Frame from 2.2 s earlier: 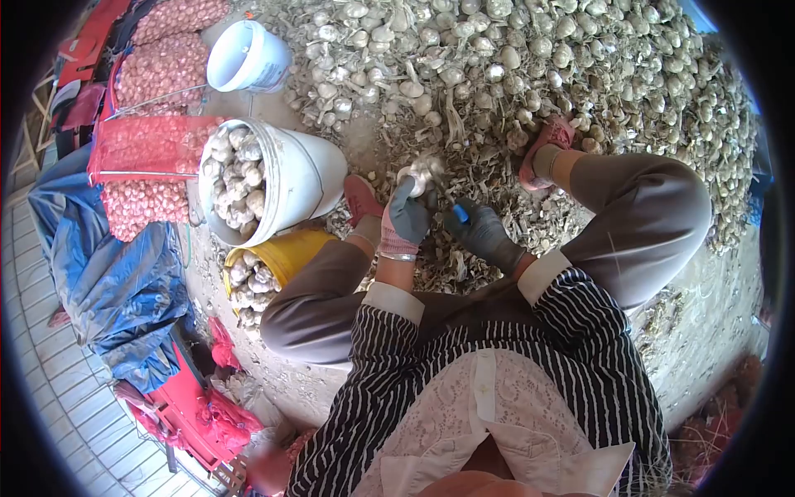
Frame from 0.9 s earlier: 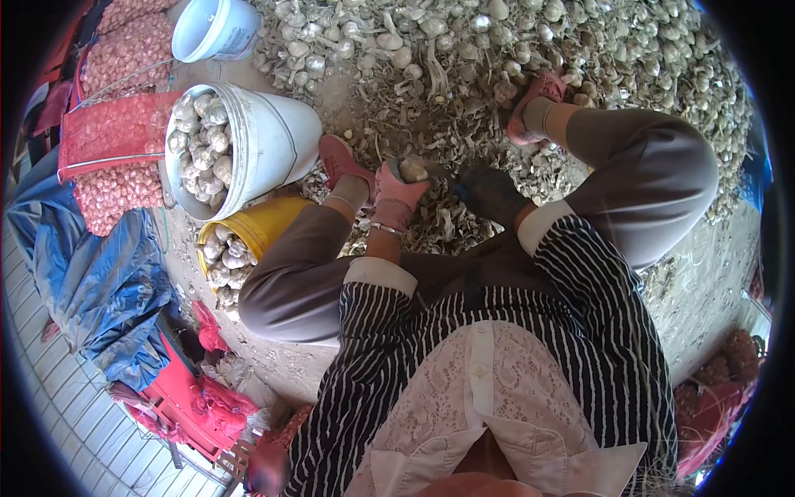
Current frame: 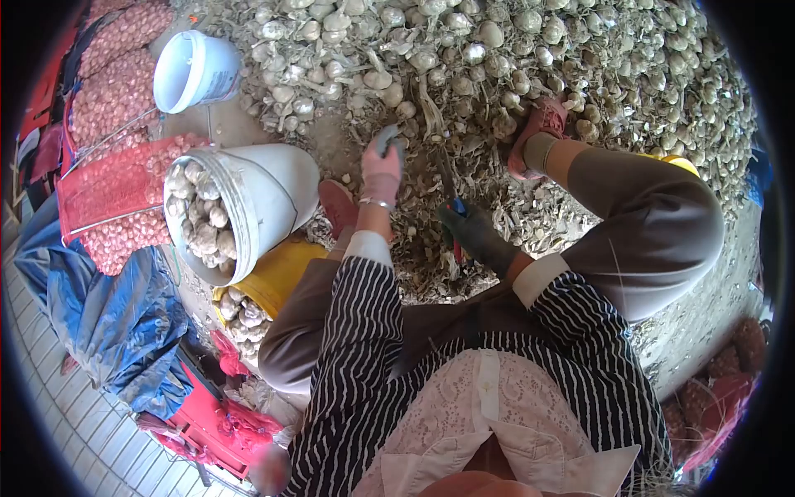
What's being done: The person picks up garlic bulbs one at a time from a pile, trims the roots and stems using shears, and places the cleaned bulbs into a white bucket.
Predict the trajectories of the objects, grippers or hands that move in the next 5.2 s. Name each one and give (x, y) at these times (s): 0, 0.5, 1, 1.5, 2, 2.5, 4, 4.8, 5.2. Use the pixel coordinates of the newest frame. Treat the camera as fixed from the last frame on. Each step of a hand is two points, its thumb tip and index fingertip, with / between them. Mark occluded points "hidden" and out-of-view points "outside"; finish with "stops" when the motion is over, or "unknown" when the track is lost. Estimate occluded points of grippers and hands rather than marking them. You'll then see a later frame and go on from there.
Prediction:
blue-handled shears: (455, 199) (458, 191) (443, 212) (446, 227) (458, 223) (462, 196) (459, 194) (439, 188) (444, 231)
garlic bulb: hidden (403, 135) (401, 179) (402, 208) (397, 197) hidden (399, 168) (401, 182) (394, 217)
garlic bulb: (406, 109) (406, 109) (406, 109) (406, 109) (406, 109) (406, 109) (406, 109) (394, 153) (402, 198)
left hand: (396, 140)/(390, 128) (411, 136)/(397, 132) (393, 196)/(385, 174) (404, 216)/(403, 202) (396, 208)/(397, 206) (406, 176)/(396, 168) (392, 150)/(391, 145) (394, 167)/(389, 150) (404, 214)/(385, 190)
right hand: (439, 209)/(444, 220) (444, 201)/(450, 203) (449, 226)/(457, 194) (449, 234)/(454, 225) (440, 237)/(441, 240) (444, 203)/(449, 210) (442, 201)/(443, 209) (444, 203)/(453, 170) (450, 246)/(452, 219)

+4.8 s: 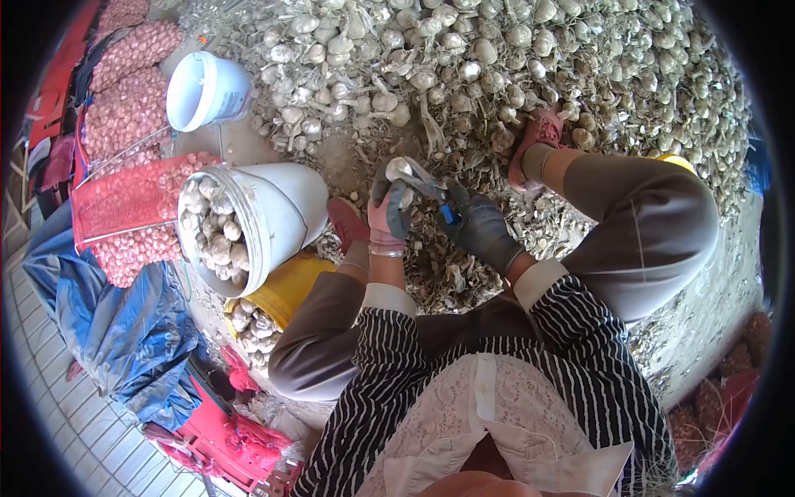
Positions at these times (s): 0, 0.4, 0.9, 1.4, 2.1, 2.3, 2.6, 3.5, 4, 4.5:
blue-handled shears: (440, 201) (445, 242) (463, 220) (448, 219) (462, 188) (461, 193) (444, 193) (458, 246) (467, 235) (480, 230)
garlic bulb: (405, 196) (399, 230) (387, 246) hidden hidden hidden hidden hidden hidden hidden
garlic bulb: (397, 169) (406, 212) (371, 222) hidden hidden hidden hidden hidden hidden hidden
garlic bulb: (384, 102) (384, 102) (384, 102) (384, 102) (397, 99) (387, 102) (389, 149) (414, 234) (376, 230) (391, 236)
left hand: (398, 183)/(393, 167) (408, 226)/(390, 204) (368, 235)/(366, 215) (188, 255)/(168, 250) (400, 119)/(401, 101) (399, 125)/(395, 102) (396, 157)/(378, 140) (426, 245)/(410, 226) (379, 241)/(391, 221) (386, 249)/(398, 224)
right hand: (445, 215)/(453, 184) (452, 256)/(453, 230) (451, 234)/(455, 241) (436, 229)/(441, 241) (447, 196)/(449, 211) (445, 200)/(446, 211) (441, 209)/(454, 181) (469, 258)/(468, 241) (457, 250)/(465, 237) (461, 239)/(464, 246)

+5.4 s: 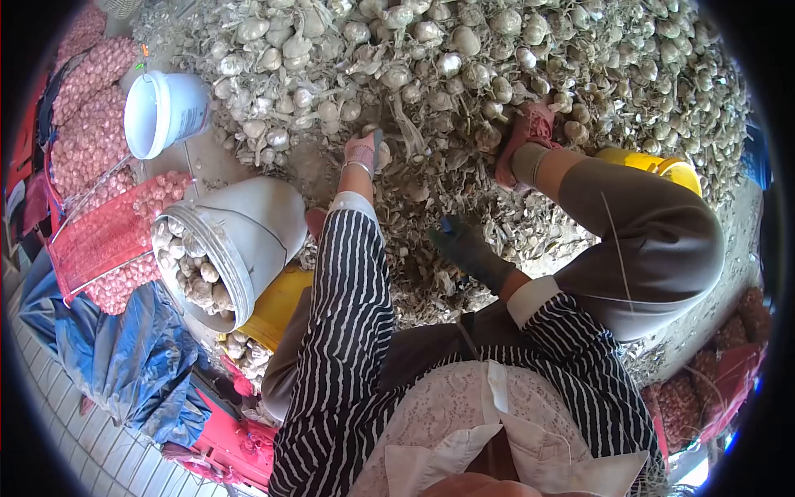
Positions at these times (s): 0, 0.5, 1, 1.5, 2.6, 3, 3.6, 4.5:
blue-handled shears: (445, 220) (435, 234) (432, 275) (430, 285) (430, 272) (442, 269) (453, 255) (428, 225)
garlic bulb: (383, 155) (412, 234) (399, 311) hidden hidden hidden (326, 336) hidden
garlic bulb: (370, 132) (391, 194) (369, 251) (381, 252) (393, 245) (402, 258) (284, 293) hidden
left hand: (376, 127)/(370, 141) (397, 207)/(396, 194) (385, 283)/(365, 252) (398, 269)/(339, 255) (407, 258)/(381, 241) (419, 274)/(385, 251) (302, 308)/(259, 295) (328, 144)/(311, 117)
right hand: (430, 232)/(439, 232) (422, 253)/(434, 235) (436, 292)/(436, 265) (444, 297)/(448, 259) (439, 290)/(443, 247) (453, 280)/(453, 259) (444, 272)/(453, 270) (418, 236)/(420, 248)

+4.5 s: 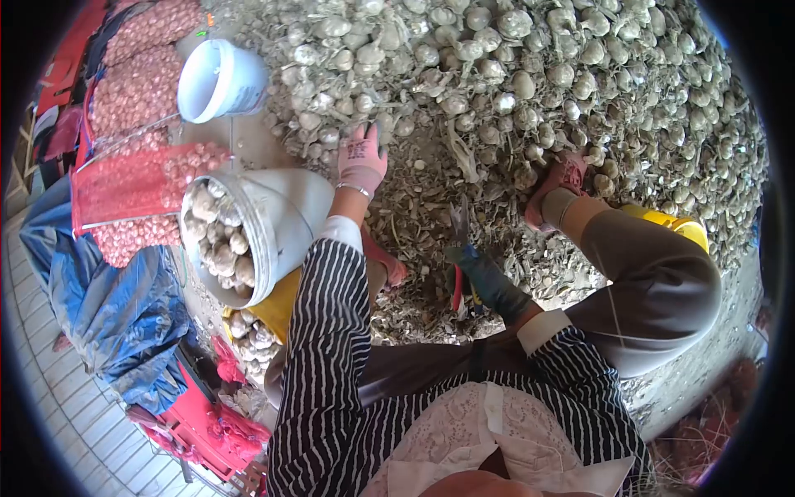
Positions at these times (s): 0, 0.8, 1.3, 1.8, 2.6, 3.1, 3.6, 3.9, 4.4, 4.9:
blue-handled shears: (463, 244) (463, 250) (463, 290) (478, 267) (488, 261) (474, 245) (466, 235) (466, 256) (473, 278) (455, 277)
garlic bulb: (369, 128) (428, 221) (425, 262) (427, 258) (399, 250) (410, 225) (421, 203) (440, 253) (417, 287) hidden
garlic bulb: hidden (385, 143) (385, 143) (385, 143) (385, 143) (384, 135) (416, 173) (431, 221) (400, 256) (413, 263)
left hand: (382, 151)/(372, 123) (434, 235)/(423, 208) (430, 277)/(417, 251) (434, 268)/(423, 247) (383, 249)/(397, 238) (390, 140)/(378, 139) (414, 179)/(419, 174) (431, 228)/(443, 221) (408, 268)/(399, 251) (415, 277)/(410, 252)
right hand: (453, 251)/(451, 264) (468, 263)/(482, 224) (469, 308)/(475, 271) (480, 280)/(489, 268) (469, 266)/(470, 278) (458, 250)/(456, 261) (460, 253)/(476, 231) (458, 273)/(471, 253) (463, 294)/(470, 271) (470, 292)/(472, 257)

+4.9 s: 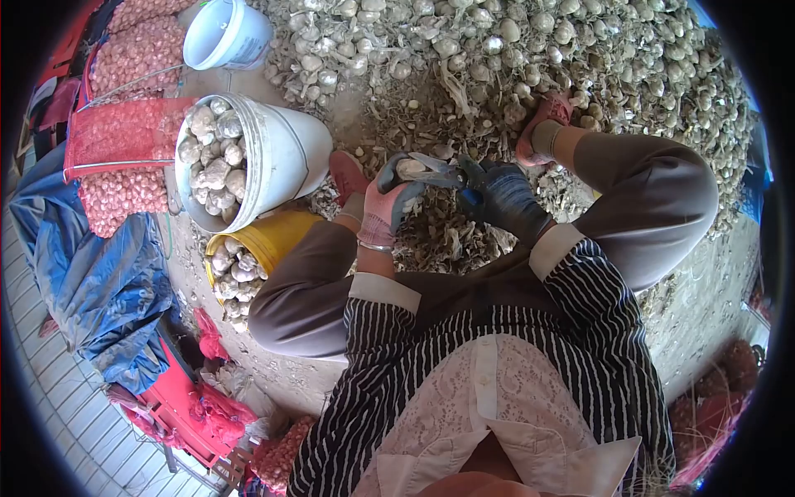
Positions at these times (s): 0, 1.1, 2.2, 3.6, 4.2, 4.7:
blue-handled shears: (453, 180) (477, 175) (465, 150) (470, 192) (480, 159) (444, 208)
garlic bulb: (410, 168) (261, 187) hidden hidden hidden hidden
garlic bulb: (400, 70) hidden (397, 69) (384, 160) (381, 162) (226, 194)
left hand: (413, 181)/(407, 160) (294, 181)/(280, 170) (408, 72)/(393, 79) (393, 165)/(394, 154) (383, 172)/(383, 153) (219, 192)/(198, 189)
right hand: (469, 196)/(469, 160) (464, 188)/(468, 198) (452, 154)/(454, 167) (460, 205)/(467, 187) (467, 164)/(469, 177) (454, 228)/(450, 213)

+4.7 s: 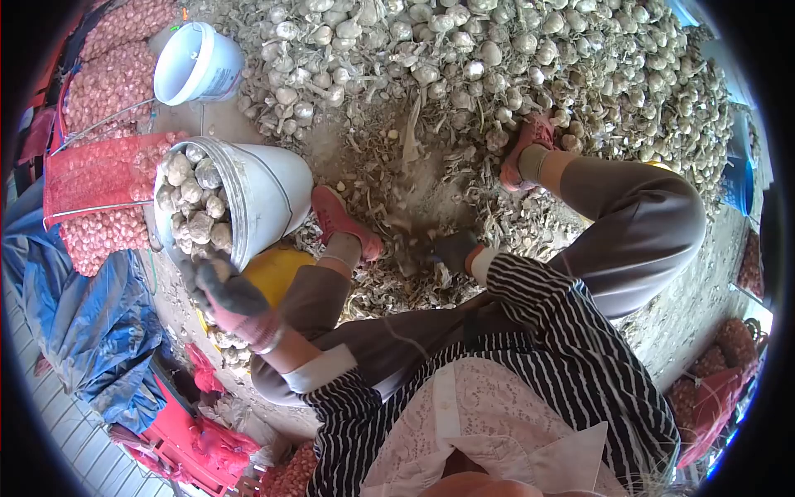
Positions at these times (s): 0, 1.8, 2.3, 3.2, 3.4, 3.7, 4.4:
blue-handled shears: (430, 239) (469, 211) (452, 241) (468, 220) (483, 175) (479, 93) (467, 68)
garlic bulb: hidden (393, 210) (411, 220) (384, 220) (198, 242) (154, 229) hidden
left hand: (209, 261)/(187, 257) (412, 222)/(399, 206) (427, 233)/(402, 207) (386, 229)/(387, 213) (205, 265)/(209, 260) (350, 224)/(343, 203) (410, 218)/(397, 197)
right hand: (441, 258)/(436, 243) (460, 233)/(463, 226) (464, 259)/(466, 220) (463, 232)/(468, 226) (475, 197)/(486, 186) (471, 110)/(490, 108) (471, 90)/(479, 86)

